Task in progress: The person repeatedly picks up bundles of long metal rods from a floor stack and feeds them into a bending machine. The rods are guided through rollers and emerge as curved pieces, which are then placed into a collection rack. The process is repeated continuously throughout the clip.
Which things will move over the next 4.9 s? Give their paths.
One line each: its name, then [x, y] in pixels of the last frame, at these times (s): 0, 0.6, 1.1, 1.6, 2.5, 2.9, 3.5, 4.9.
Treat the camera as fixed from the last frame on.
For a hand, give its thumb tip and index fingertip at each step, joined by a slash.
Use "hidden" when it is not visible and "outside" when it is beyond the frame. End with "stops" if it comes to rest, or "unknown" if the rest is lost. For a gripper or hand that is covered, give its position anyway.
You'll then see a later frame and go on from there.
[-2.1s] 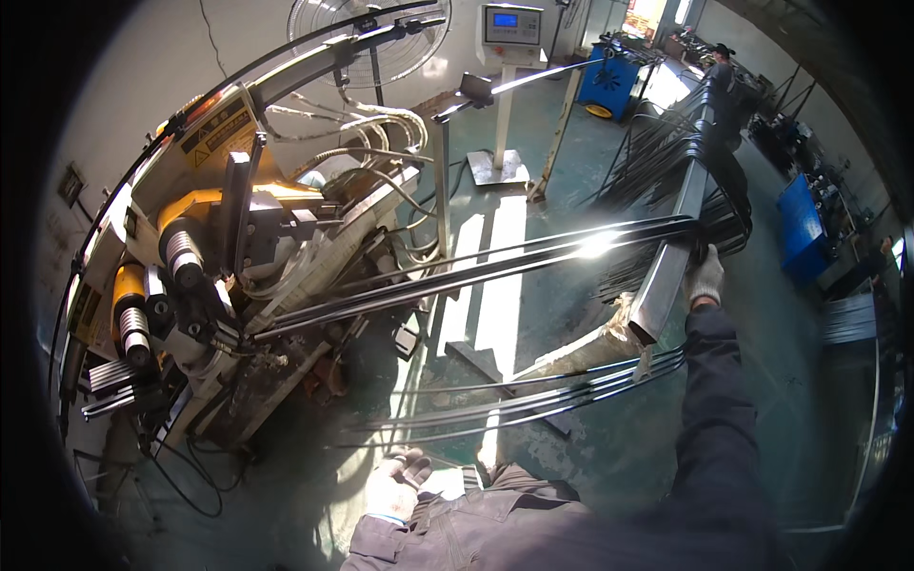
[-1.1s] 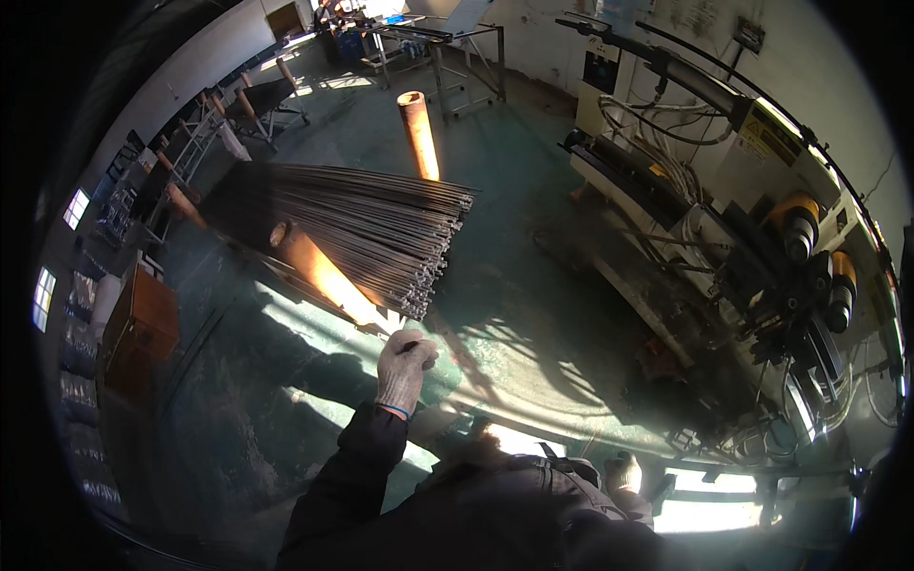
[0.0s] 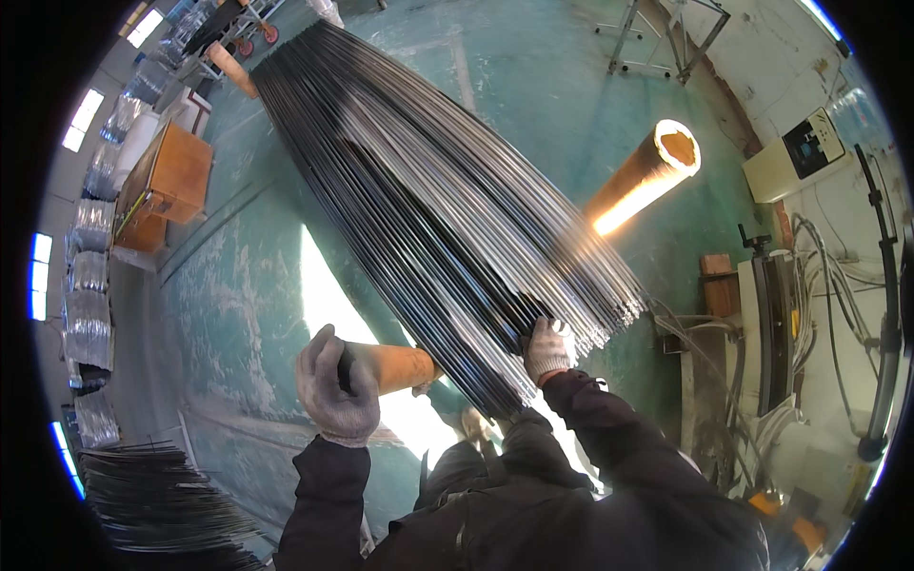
bundle of long metal rods: hidden [438, 212] [431, 234] [488, 364] [750, 547] [762, 564] [760, 548] [778, 533]
left hand: [357, 362]/[340, 340] [358, 363]/[341, 340] [470, 407]/[461, 392] [493, 348]/[497, 354] [815, 486]/[816, 477] [834, 400]/[829, 407] [820, 435]/[816, 439] [820, 420]/[820, 421]
right hand: [527, 337]/[540, 328] [530, 340]/[542, 328] [538, 351]/[557, 350] [615, 559]/[618, 559] outside outside outside [688, 563]/[684, 558]

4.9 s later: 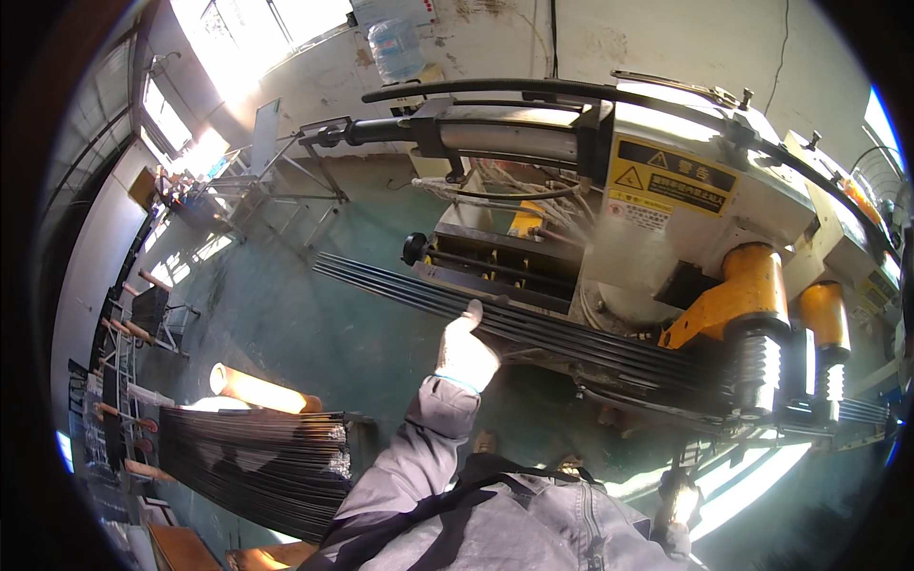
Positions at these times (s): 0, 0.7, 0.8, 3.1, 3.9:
bundle of long metal rods: [671, 371] [657, 368] [699, 386] [776, 398] [776, 417]
left hand: [470, 301]/[487, 293] [321, 258]/[335, 254] [317, 259]/[332, 255] [420, 194]/[440, 188] [856, 175]/[830, 147]
right hand: [684, 470]/[675, 472] [612, 534]/[608, 538] [615, 532]/[610, 537] [790, 388]/[777, 378] [787, 371]/[795, 356]

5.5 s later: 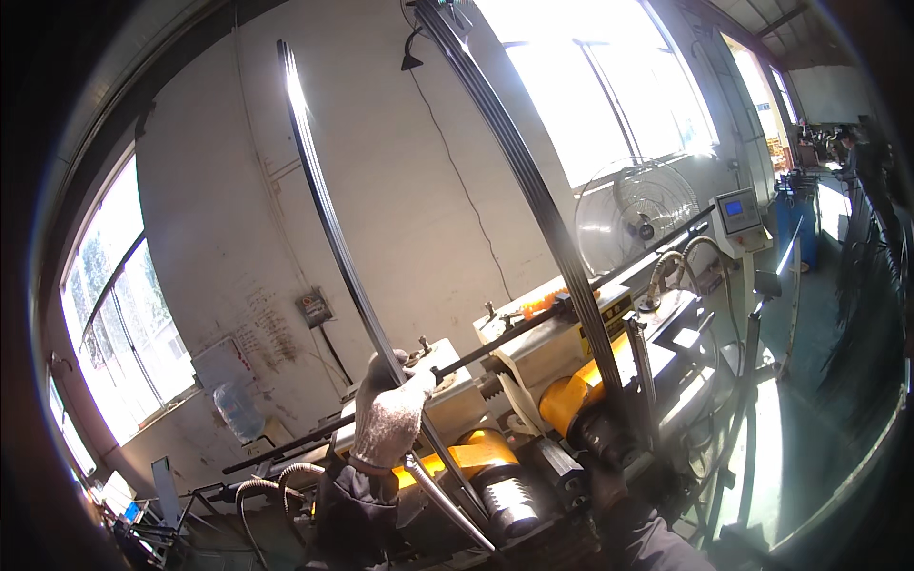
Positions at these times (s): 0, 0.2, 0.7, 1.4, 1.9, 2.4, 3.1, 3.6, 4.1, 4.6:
bundle of long metal rods: [564, 511] [563, 504] [569, 507] [570, 497] [595, 515] hidden hidden hidden hidden hidden
left hand: [419, 377]/[405, 361] [402, 372]/[389, 360] [389, 401]/[399, 397] [378, 397]/[390, 399] [354, 439]/[344, 414] outside outside unknown
right hand: [582, 458]/[581, 447] [580, 463]/[579, 455] [579, 470]/[577, 468] [582, 479]/[576, 466] [603, 499]/[596, 492] unknown

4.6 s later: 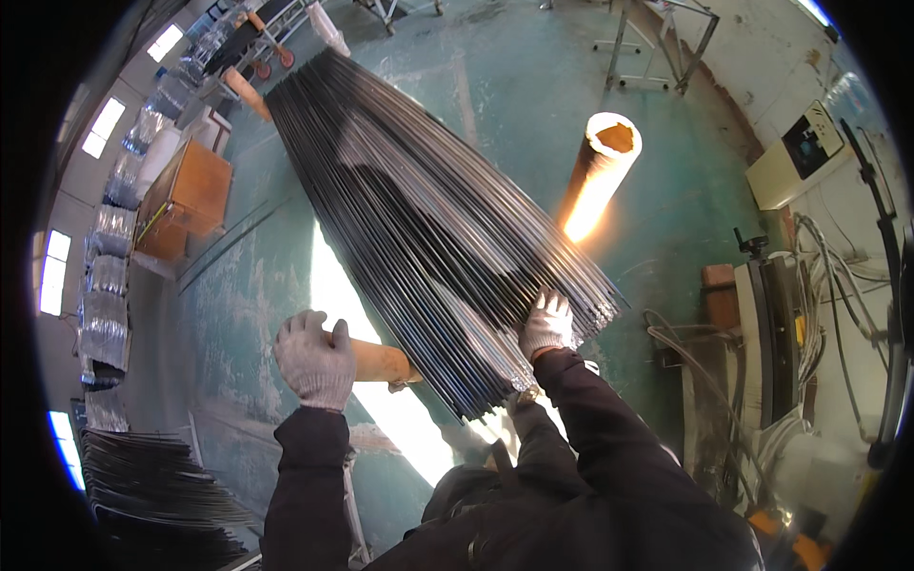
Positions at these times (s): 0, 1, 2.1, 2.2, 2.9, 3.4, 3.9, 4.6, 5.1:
bundle of long metal rods: hidden [443, 231] [462, 283] [471, 309] [518, 367] [593, 469] [707, 515] [736, 528] [727, 559]
left hand: [337, 325]/[321, 319] [332, 325]/[324, 327] [466, 317]/[484, 318] [493, 337]/[501, 336] [580, 439]/[584, 437] [679, 436]/[671, 446] [824, 433]/[825, 423] [813, 439]/[800, 451] [825, 412]/[821, 415]
right hand: [517, 325]/[547, 291] [531, 318]/[538, 313] [602, 505]/[619, 510] [599, 535]/[616, 534] [636, 545]/[640, 538] outside outside outside outside

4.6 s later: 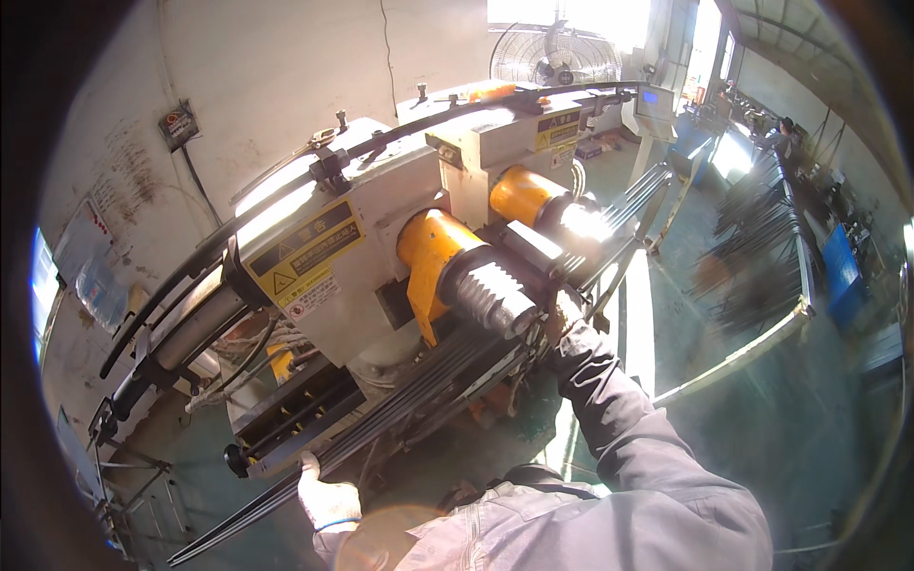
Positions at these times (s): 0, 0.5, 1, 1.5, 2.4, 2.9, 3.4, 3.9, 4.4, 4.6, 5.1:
bundle of long metal rods: [478, 340] [518, 317] [520, 316] [489, 336] [371, 414] [399, 388] [493, 333] [521, 298] [521, 298] [521, 298] [511, 302]
left hand: [304, 454]/[325, 456] [273, 460]/[282, 450] [291, 448]/[297, 435] [337, 432]/[345, 417] [196, 529]/[192, 519] [186, 535]/[190, 520] [278, 538]/[279, 516] [335, 491]/[338, 472] [324, 480]/[343, 475] [275, 486]/[294, 483] [202, 467]/[205, 448]
right hand: [540, 303]/[541, 290] [538, 282]/[532, 290] [569, 297]/[551, 307] [560, 380]/[558, 390] [573, 450]/[576, 457] [538, 449]/[541, 456] [554, 415]/[560, 421] [552, 395]/[555, 401] [568, 333]/[563, 329] [566, 296]/[555, 290] [553, 264]/[539, 268]

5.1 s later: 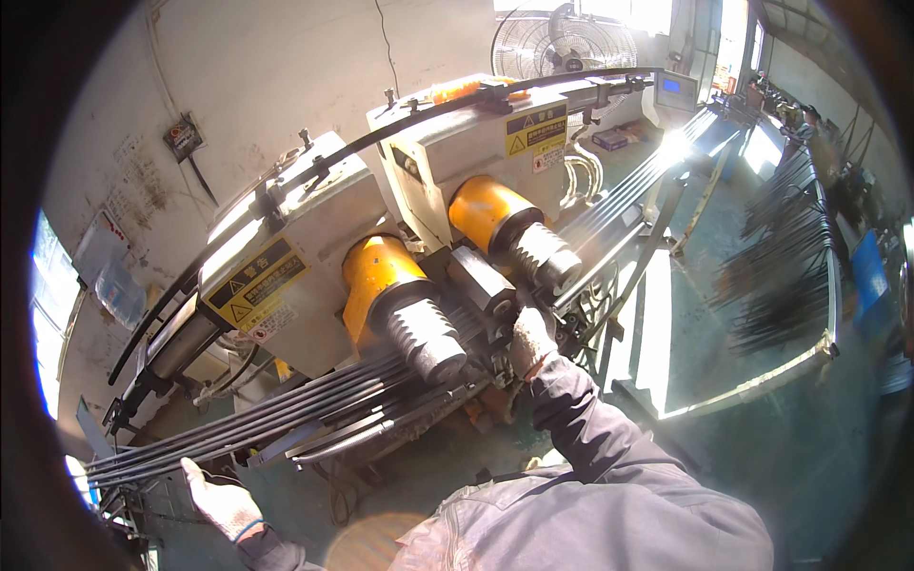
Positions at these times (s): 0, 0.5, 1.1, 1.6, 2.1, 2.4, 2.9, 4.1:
bundle of long metal rods: [478, 325] [479, 336] [467, 329] [468, 329] [461, 331] [467, 331] [473, 336] [468, 343]
left hand: [181, 465]/[186, 449] [132, 301]/[126, 289] [283, 149]/[289, 156] [275, 154]/[270, 145] [271, 153]/[268, 140] [268, 164]/[288, 164] [268, 201]/[280, 192] [269, 219]/[260, 189]
right hand: [522, 288]/[507, 292] [507, 278]/[504, 270] [509, 274]/[499, 271] [501, 280]/[495, 272] [491, 287]/[493, 271] [493, 289]/[486, 280] [498, 306]/[492, 291] [493, 312]/[483, 298]

